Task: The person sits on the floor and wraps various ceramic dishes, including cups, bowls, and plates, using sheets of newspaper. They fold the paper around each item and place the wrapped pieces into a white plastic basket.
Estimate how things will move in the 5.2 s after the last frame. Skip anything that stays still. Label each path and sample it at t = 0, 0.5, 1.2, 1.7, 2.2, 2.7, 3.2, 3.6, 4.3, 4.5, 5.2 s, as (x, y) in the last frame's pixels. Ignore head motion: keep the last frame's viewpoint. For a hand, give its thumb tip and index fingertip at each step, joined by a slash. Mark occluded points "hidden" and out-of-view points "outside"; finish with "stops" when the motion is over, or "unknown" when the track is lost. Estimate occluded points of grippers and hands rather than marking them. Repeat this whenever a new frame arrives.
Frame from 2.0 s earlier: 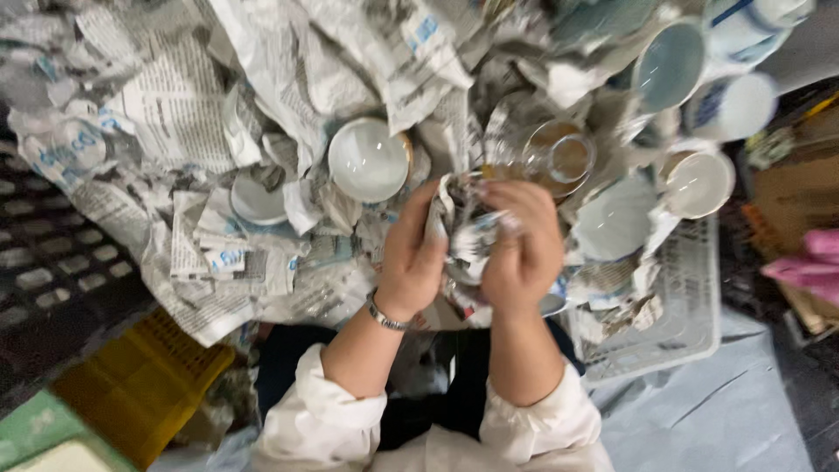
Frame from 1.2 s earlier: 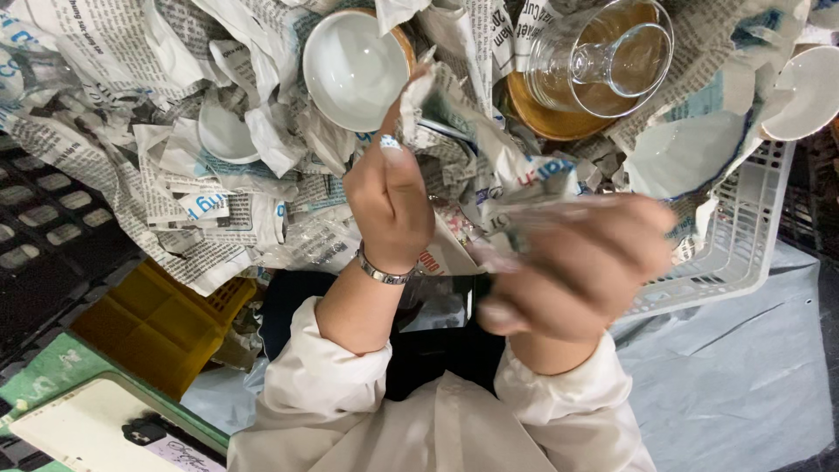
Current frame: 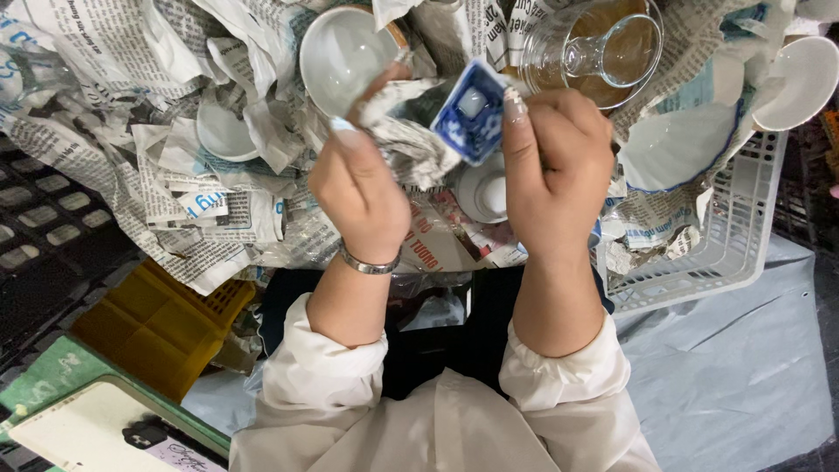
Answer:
small newspaper sheet with blue headline: (406, 128) (335, 121) (489, 168) (555, 93) (503, 52) (516, 91) (520, 32) (482, 43) (500, 70) (505, 65) (512, 80)
small square blue-and-white dish: (472, 114) (489, 101) hidden hidden hidden hidden hidden hidden hidden hidden hidden
left hand: (348, 128)/(387, 78) (229, 148)/(264, 74) (368, 147)/(415, 95) (485, 152)/(469, 151) (388, 97)/(406, 111) (471, 181)/(399, 131) (499, 203)/(492, 127) (457, 158)/(447, 121) (420, 138)/(401, 117) (415, 124)/(413, 130) (453, 138)/(442, 119)
right hand: (506, 109)/(511, 135) (523, 96)/(519, 142) (484, 170)/(501, 101) (532, 148)/(536, 120) (513, 140)/(531, 92) (597, 97)/(686, 38) (587, 104)/(587, 105) (511, 152)/(525, 126) (560, 160)/(556, 115) (611, 140)/(588, 111) (595, 130)/(553, 141)

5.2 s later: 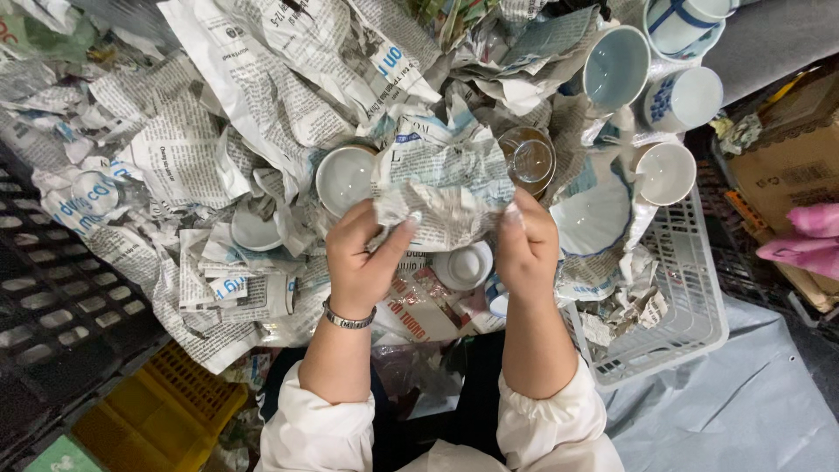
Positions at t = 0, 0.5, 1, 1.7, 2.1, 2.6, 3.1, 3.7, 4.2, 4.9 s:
small newspaper sheet with blue headline: (443, 181) (430, 168) (434, 174) (430, 183) (437, 173) (436, 167) (411, 173) (386, 160) (440, 180) (426, 208)
left hand: (408, 223)/(400, 211) (379, 206)/(385, 215) (396, 223)/(392, 197) (376, 221)/(383, 224) (398, 222)/(393, 205) (396, 207)/(387, 189) (380, 208)/(334, 149) (369, 201)/(329, 168) (371, 209)/(353, 170) (399, 237)/(394, 208)
right hand: (504, 206)/(482, 218) (482, 214)/(485, 186) (504, 203)/(495, 192) (478, 249)/(469, 220) (494, 208)/(486, 199) (478, 209)/(496, 171) (460, 222)/(501, 163) (447, 266)/(446, 206) (533, 187)/(503, 193) (472, 220)/(479, 212)

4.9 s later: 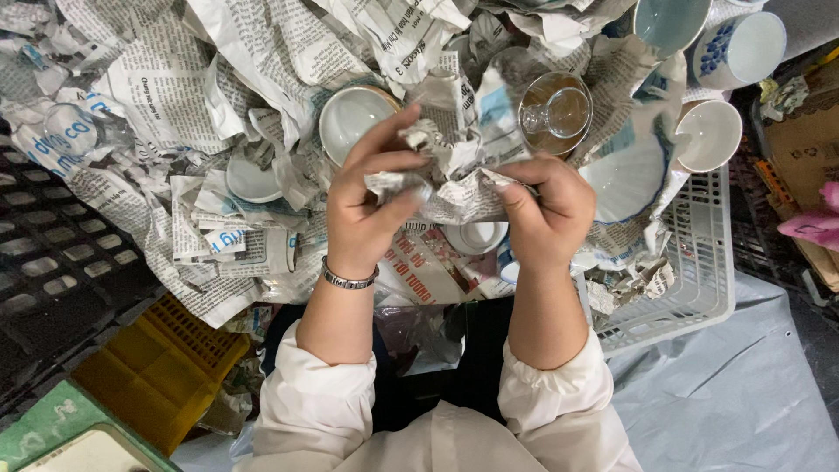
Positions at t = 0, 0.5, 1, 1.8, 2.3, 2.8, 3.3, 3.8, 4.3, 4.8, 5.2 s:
small newspaper sheet with blue headline: (452, 164) (458, 165) (458, 184) (461, 179) (421, 122) (473, 120) (465, 121) (459, 128) (475, 119) (413, 154) (451, 142)
left hand: (421, 193)/(417, 160) (422, 190)/(419, 168) (447, 217)/(446, 200) (423, 170)/(416, 137) (352, 151)/(352, 131) (402, 160)/(397, 139) (416, 167)/(421, 153) (435, 174)/(416, 142) (433, 156)/(415, 140) (426, 174)/(418, 149) (444, 179)/(433, 156)
right hand: (501, 181)/(509, 173) (483, 195)/(495, 179) (490, 179)/(500, 168) (529, 165)/(562, 136) (437, 215)/(448, 167) (571, 161)/(544, 142) (509, 170)/(509, 153) (478, 185)/(502, 142) (504, 152)/(519, 131) (448, 198)/(451, 166) (475, 165)/(495, 143)

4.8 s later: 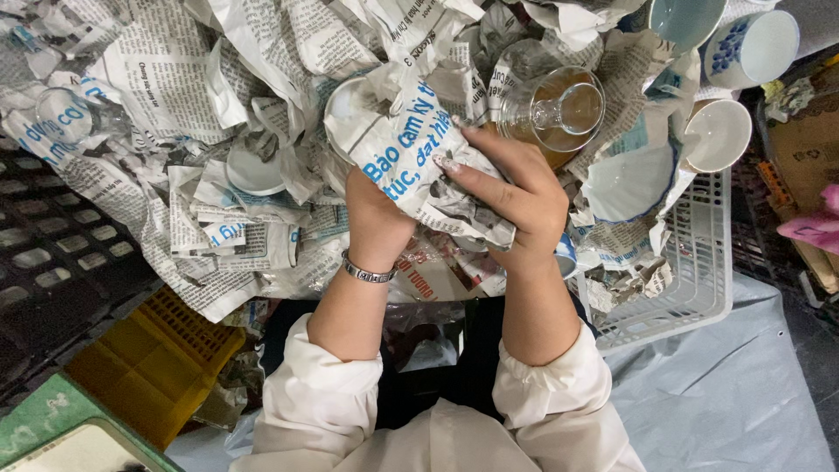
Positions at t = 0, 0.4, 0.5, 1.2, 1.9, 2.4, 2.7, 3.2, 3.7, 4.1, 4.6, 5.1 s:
small newspaper sheet with blue headline: (419, 151) (459, 139) (466, 132) (409, 135) (379, 118) (434, 153) (445, 167) (466, 170) (447, 155) (473, 179) (488, 157) (482, 202)
left hand: (432, 171)/(424, 145) (450, 177)/(440, 153) (449, 173)/(443, 151) (414, 154)/(409, 128) (426, 163)/(416, 136) (448, 192)/(444, 148) (445, 203)/(443, 149) (439, 217)/(440, 128) (430, 159)/(426, 129) (460, 181)/(437, 135) (462, 187)/(458, 169) (422, 175)/(431, 180)
right hand: (455, 197)/(460, 164) (481, 163)/(503, 141) (503, 152)/(524, 138) (460, 203)/(422, 166) (478, 221)/(483, 198) (483, 225)/(477, 174) (469, 231)/(468, 192) (500, 179)/(523, 204) (477, 174)/(531, 108) (500, 163)/(505, 164) (525, 168)/(578, 141) (519, 214)/(537, 153)

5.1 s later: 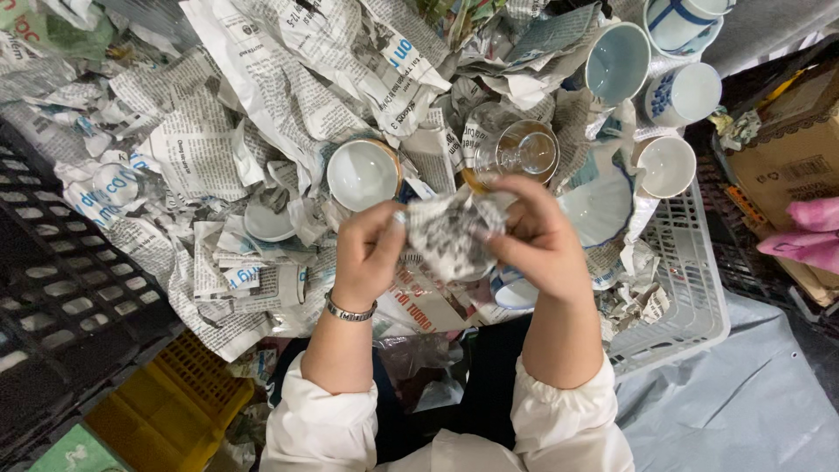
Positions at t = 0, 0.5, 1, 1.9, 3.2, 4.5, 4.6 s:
small newspaper sheet with blue headline: (455, 233) (594, 49) stops
large newspaper sheet with red masthead: hidden hidden hidden hidden outside (413, 196) (412, 198)
left hand: (403, 217)/(411, 221) (405, 200)/(408, 197) (476, 276)/(470, 218) (481, 214)/(419, 163) (401, 223)/(412, 220) (375, 212)/(343, 165) (380, 218)/(342, 166)
right hand: (489, 241)/(495, 188) (514, 174)/(525, 139) (478, 189)/(523, 130) (486, 175)/(524, 126) outside (412, 287)/(407, 229) (414, 271)/(409, 234)

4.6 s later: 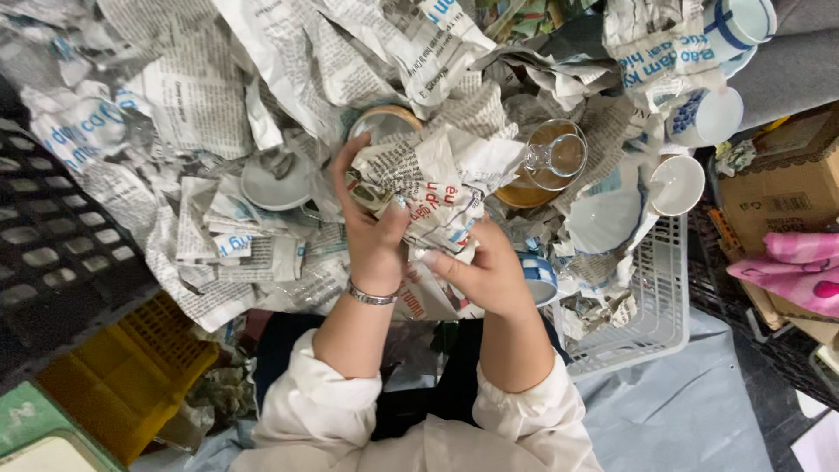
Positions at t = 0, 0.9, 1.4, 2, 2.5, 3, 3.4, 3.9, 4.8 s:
large newspaper sheet with red masthead: (433, 184) (421, 190) (441, 190) (429, 141) (408, 133) (384, 107) (222, 121) (232, 110) (197, 257)
blue ribbed cup: hidden hidden hidden (439, 227) (443, 165) (495, 162) (500, 137) (467, 117) (462, 126)
left hand: (398, 202)/(360, 134) (355, 204)/(362, 138) (368, 199)/(380, 144) (331, 177)/(376, 155) (349, 183)/(368, 156) (304, 183)/(326, 157) (227, 253)/(221, 227) (235, 245)/(238, 205) (316, 186)/(359, 158)
right hand: (422, 261)/(422, 221) (444, 230)/(455, 195) (455, 269)/(459, 217) (494, 242)/(539, 158) (422, 241)/(478, 184) (488, 225)/(491, 205) (483, 189)/(501, 175) (462, 165)/(460, 151) (494, 245)/(608, 170)

